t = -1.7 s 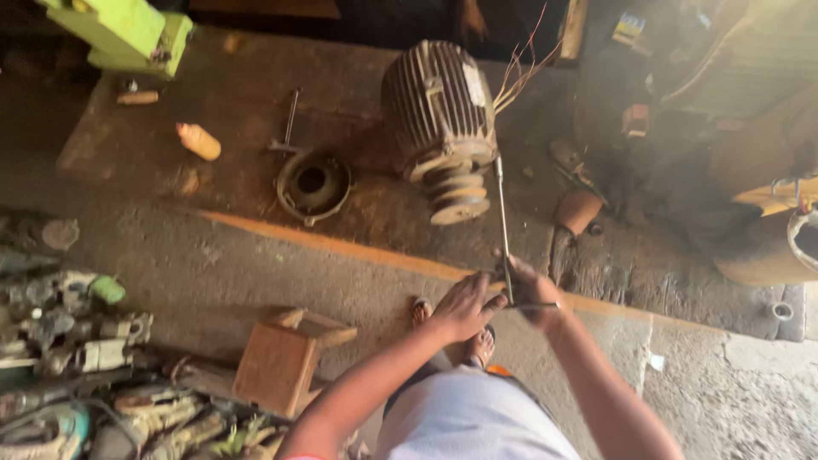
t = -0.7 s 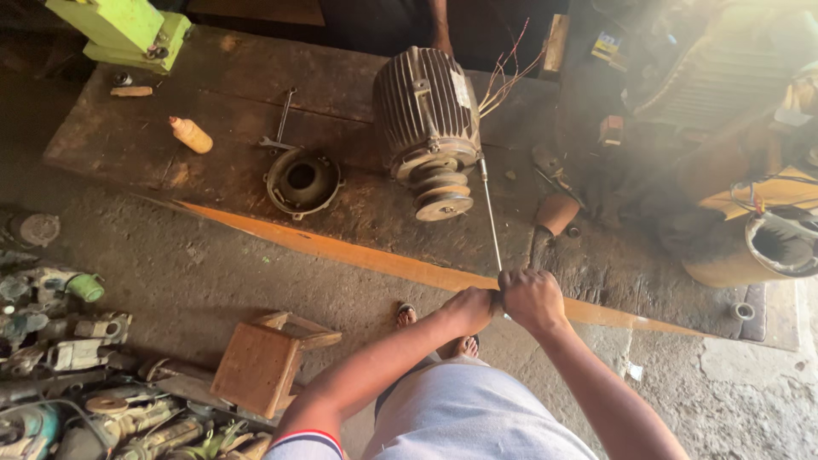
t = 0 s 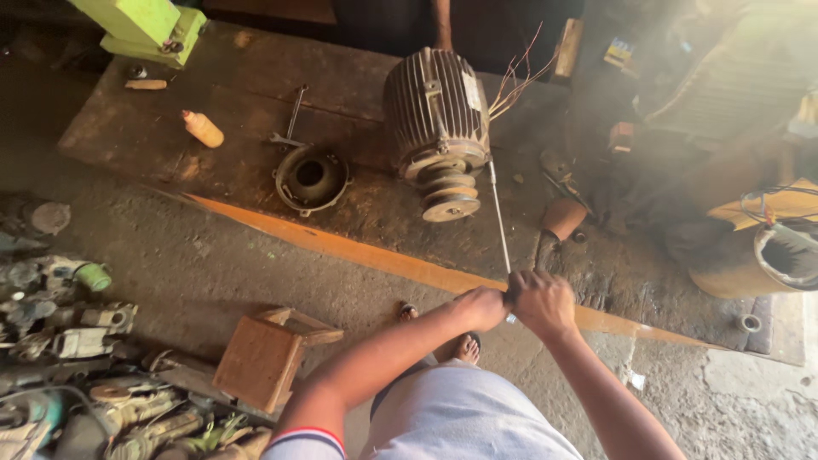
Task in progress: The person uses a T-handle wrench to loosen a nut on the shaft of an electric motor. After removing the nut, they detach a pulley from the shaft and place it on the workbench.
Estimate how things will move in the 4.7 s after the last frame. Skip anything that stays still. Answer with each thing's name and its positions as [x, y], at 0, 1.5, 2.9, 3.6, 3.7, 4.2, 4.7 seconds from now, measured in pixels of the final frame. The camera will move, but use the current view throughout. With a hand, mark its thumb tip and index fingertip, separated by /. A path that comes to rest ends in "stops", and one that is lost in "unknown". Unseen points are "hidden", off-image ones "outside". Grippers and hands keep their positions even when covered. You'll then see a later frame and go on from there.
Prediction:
T-handle socket wrench: [501, 235] [503, 233] [415, 224] [417, 229] [420, 228] [420, 218] [424, 216]
left hand: [507, 303]/[503, 307] [453, 237]/[457, 230] [423, 284]/[414, 297] [426, 301]/[407, 305] [417, 293]/[410, 295] [425, 278]/[444, 263] [427, 262]/[446, 257]
right hand: [512, 290]/[516, 282] [516, 281]/[525, 268] [412, 264]/[426, 275] [422, 276]/[429, 278] [422, 271]/[433, 281] [435, 291]/[447, 278] [437, 280]/[448, 274]

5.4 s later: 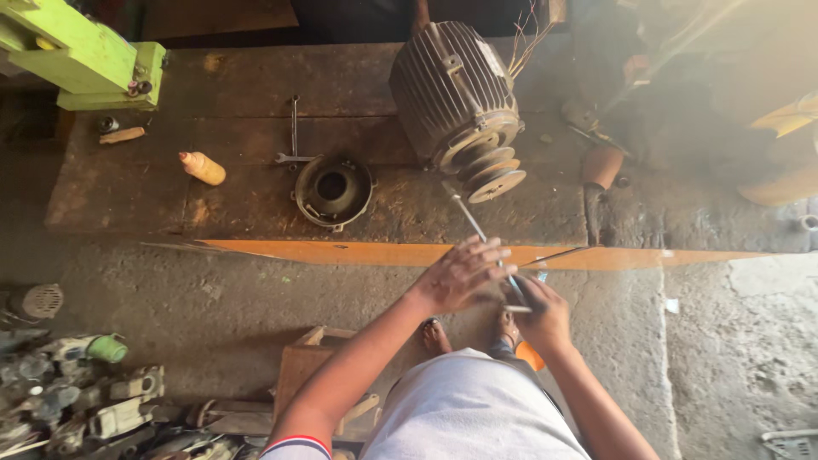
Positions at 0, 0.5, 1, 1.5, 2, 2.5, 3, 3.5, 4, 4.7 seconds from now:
T-handle socket wrench: [486, 245] [524, 218] [523, 209] [522, 205] [518, 215] [515, 216] [512, 216] [516, 209] [512, 207] [509, 191]
left hand: [499, 301]/[512, 268] [519, 237]/[541, 225] [537, 236]/[549, 232] [529, 240]/[548, 231] [524, 240]/[544, 235] [521, 238]/[538, 235] [520, 240]/[534, 235] [534, 330]/[558, 275] [539, 304]/[560, 278] [551, 277]/[570, 277]
right hand: [511, 299]/[515, 278] [549, 265]/[556, 253] [564, 274]/[548, 260] [578, 299]/[553, 297] [537, 305]/[570, 287] [537, 311]/[573, 293] [529, 281]/[539, 260] [541, 268]/[543, 255] [537, 275]/[537, 257] [536, 266]/[548, 260]

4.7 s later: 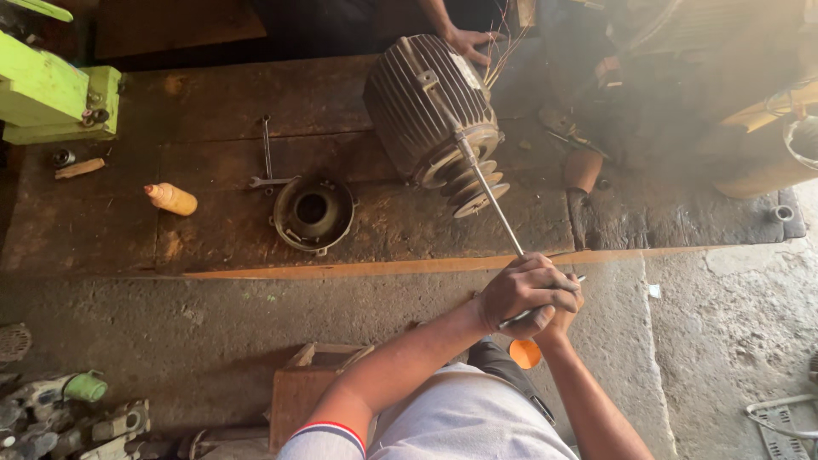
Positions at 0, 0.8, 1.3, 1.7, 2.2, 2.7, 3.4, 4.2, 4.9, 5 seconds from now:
T-handle socket wrench: [498, 213] [499, 219] [458, 261] [444, 262] [459, 267] [461, 265] [456, 262] [506, 236] [498, 231] [499, 234]
left hand: [551, 305]/[570, 305] [556, 318]/[571, 312] [509, 354]/[518, 310] [503, 340]/[508, 302] [511, 356]/[521, 322] [509, 351]/[516, 314] [495, 329]/[512, 319] [558, 348]/[572, 300] [557, 318]/[575, 321] [561, 318]/[577, 319]
right hand: [528, 283]/[540, 275] [534, 283]/[529, 270] [493, 316]/[496, 309] [481, 305]/[481, 294] [492, 321]/[495, 310] [495, 315]/[496, 307] [482, 306]/[488, 299] [527, 304]/[535, 289] [526, 293]/[532, 286] [533, 289]/[536, 288]

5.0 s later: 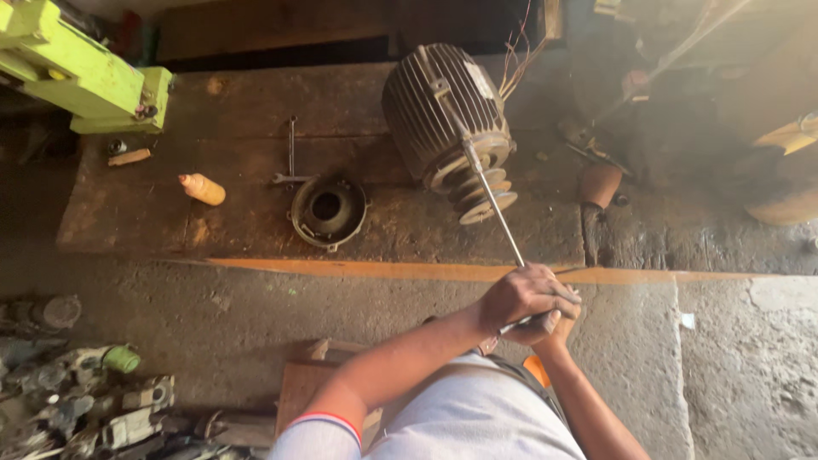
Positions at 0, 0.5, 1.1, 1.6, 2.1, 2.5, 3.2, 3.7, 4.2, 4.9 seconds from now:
T-handle socket wrench: [505, 227] [540, 246] [546, 237] [546, 234] [544, 232] [538, 238] [538, 188] [517, 182] stops
finned electric motor with pulley: [447, 124] [447, 124] [447, 124] [447, 124] [447, 124] [447, 124] [428, 132] [426, 148] [432, 155] [432, 153]
left hand: [554, 309]/[570, 310] [568, 359]/[591, 308] [575, 334]/[595, 286] [573, 325]/[595, 278] [584, 308]/[598, 289] [557, 325]/[597, 294] [424, 111]/[421, 86] [406, 81]/[394, 69] [405, 86]/[397, 79] [393, 88]/[386, 83]
right hand: [540, 287]/[543, 286] [555, 315]/[561, 309] [568, 299]/[572, 291] [569, 294]/[575, 291] [570, 285]/[571, 285] [561, 307]/[573, 290] [541, 245]/[556, 203] [441, 244]/[474, 203] [464, 253]/[484, 252] [520, 234]/[543, 220]

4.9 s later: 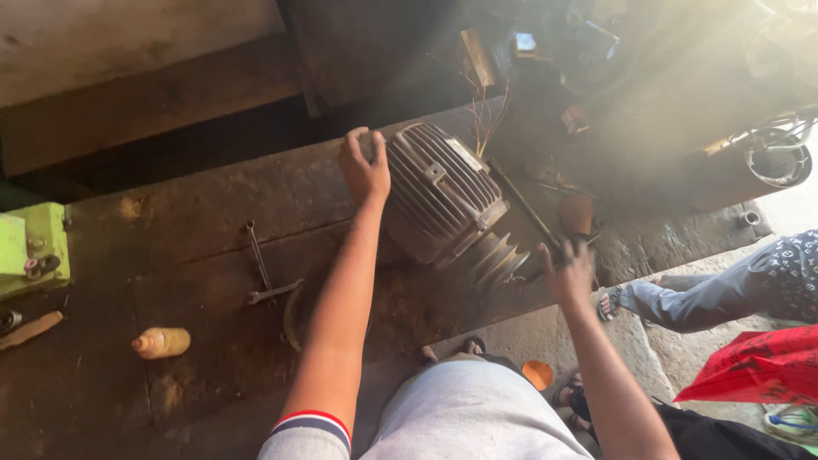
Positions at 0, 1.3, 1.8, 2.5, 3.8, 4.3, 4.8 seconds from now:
T-handle socket wrench: [529, 211] [544, 277] [544, 286] [548, 280] [529, 281] [534, 287] [538, 296]
finned electric motor with pulley: [441, 199] [455, 175] stops
left hand: [379, 136]/[365, 130] [460, 231]/[451, 220] [466, 234]/[466, 227] [467, 235]/[461, 228] [513, 281]/[504, 277] [530, 303]/[547, 292] [525, 306]/[547, 288]
right hand: [540, 256]/[559, 236] [571, 323]/[569, 306] [567, 321]/[563, 303] [570, 314]/[566, 295] [559, 308]/[550, 308] [569, 352]/[572, 332] [581, 341]/[601, 313]

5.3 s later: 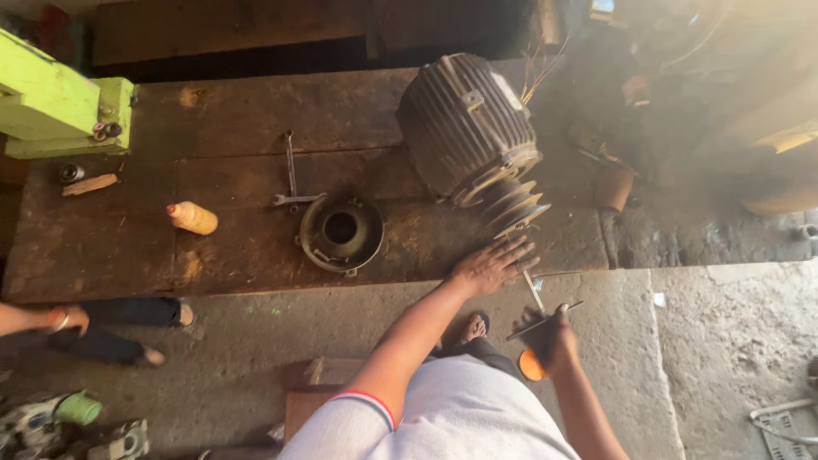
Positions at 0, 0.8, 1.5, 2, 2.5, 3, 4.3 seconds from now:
T-handle socket wrench: [521, 266] [528, 272] [521, 266] [522, 272] [524, 274] [521, 266] [539, 259]
left hand: [513, 283]/[537, 260] [512, 280]/[535, 256] [516, 283]/[535, 257] [515, 283]/[535, 257] [513, 284]/[529, 256] [548, 329]/[549, 314] [676, 291]/[665, 263]
right hand: [551, 315]/[530, 317] [564, 319]/[585, 311] [570, 307]/[544, 317] [536, 323]/[551, 309] [551, 307]/[550, 312] [554, 303]/[550, 311] [569, 300]/[543, 291]

